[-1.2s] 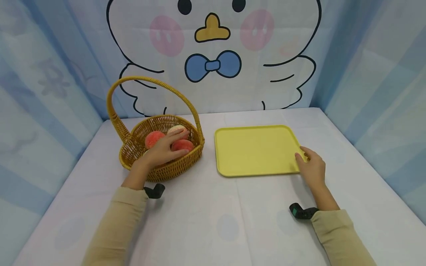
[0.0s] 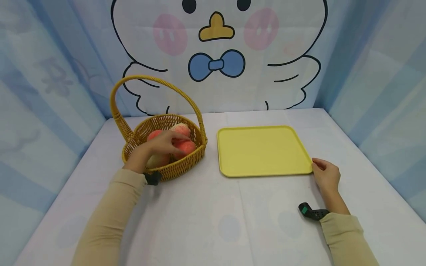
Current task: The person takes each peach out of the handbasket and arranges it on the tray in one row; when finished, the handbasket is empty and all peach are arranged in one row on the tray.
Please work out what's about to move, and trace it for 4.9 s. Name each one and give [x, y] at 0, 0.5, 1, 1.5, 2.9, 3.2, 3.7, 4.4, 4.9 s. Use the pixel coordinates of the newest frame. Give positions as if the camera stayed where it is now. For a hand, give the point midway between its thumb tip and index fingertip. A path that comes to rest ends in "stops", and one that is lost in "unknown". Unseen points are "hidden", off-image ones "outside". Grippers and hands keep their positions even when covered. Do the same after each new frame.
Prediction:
pink-red peach: [186, 150] [186, 150] [184, 148] [179, 141] [228, 151] [235, 151] [243, 155] [240, 156] [245, 152]
left hand: [189, 147] [188, 148] [186, 147] [181, 140] [226, 148] [235, 149] [243, 152] [240, 153] [244, 150]

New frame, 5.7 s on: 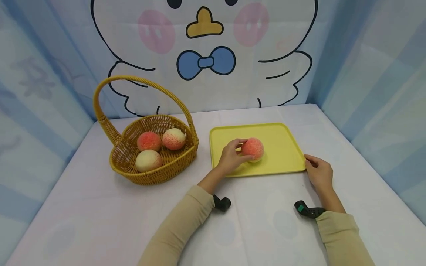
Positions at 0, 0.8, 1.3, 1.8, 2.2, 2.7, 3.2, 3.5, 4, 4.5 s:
pink-red peach: [252, 150] [261, 148] [270, 147] [280, 146] [285, 144] [289, 143] stops
left hand: [252, 149] [259, 147] [268, 145] [278, 143] [284, 143] [288, 141] [290, 140] [289, 139] [278, 136] [266, 143]

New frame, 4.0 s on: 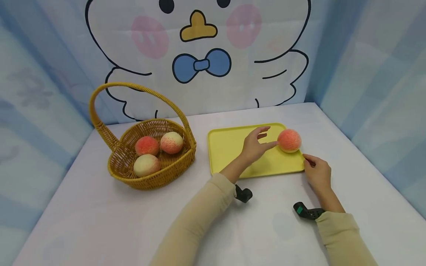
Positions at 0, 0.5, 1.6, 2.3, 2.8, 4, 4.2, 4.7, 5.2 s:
left hand: [275, 136] [263, 144] [194, 154] [162, 155] [154, 160] [152, 162] [151, 162] [148, 163] [154, 157]

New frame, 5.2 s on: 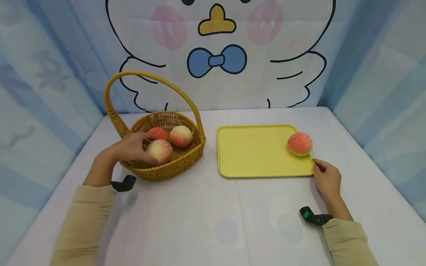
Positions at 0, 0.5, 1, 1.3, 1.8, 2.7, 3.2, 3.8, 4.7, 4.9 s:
cream and pink peach: [159, 152] [167, 146] [177, 145] [183, 146] [202, 149] [239, 154] [241, 158] [234, 158] [236, 156] [240, 155]
left hand: [163, 150] [167, 145] [175, 144] [182, 144] [201, 148] [237, 154] [241, 157] [232, 158] [234, 154] [238, 152]

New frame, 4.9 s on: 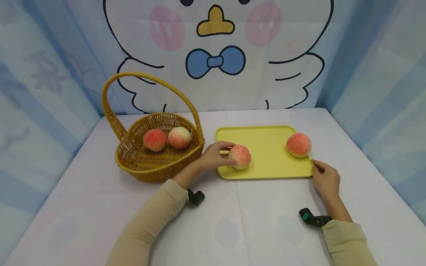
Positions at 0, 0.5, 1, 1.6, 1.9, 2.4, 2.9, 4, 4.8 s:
cream and pink peach: [239, 157] [250, 155] [263, 154] [272, 150] [274, 148] [277, 146] stops
left hand: [237, 154] [247, 152] [261, 151] [270, 148] [274, 146] [276, 143] [275, 141] [221, 133] [180, 113]

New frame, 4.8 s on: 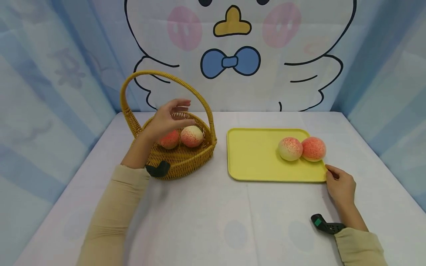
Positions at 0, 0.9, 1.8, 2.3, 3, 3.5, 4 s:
cream and pink peach: [192, 137] [192, 137] [193, 136] [193, 132] [185, 128] [198, 142] [224, 151]
left hand: [195, 113] [194, 129] [194, 134] [195, 129] [189, 126] [203, 141] [228, 151]

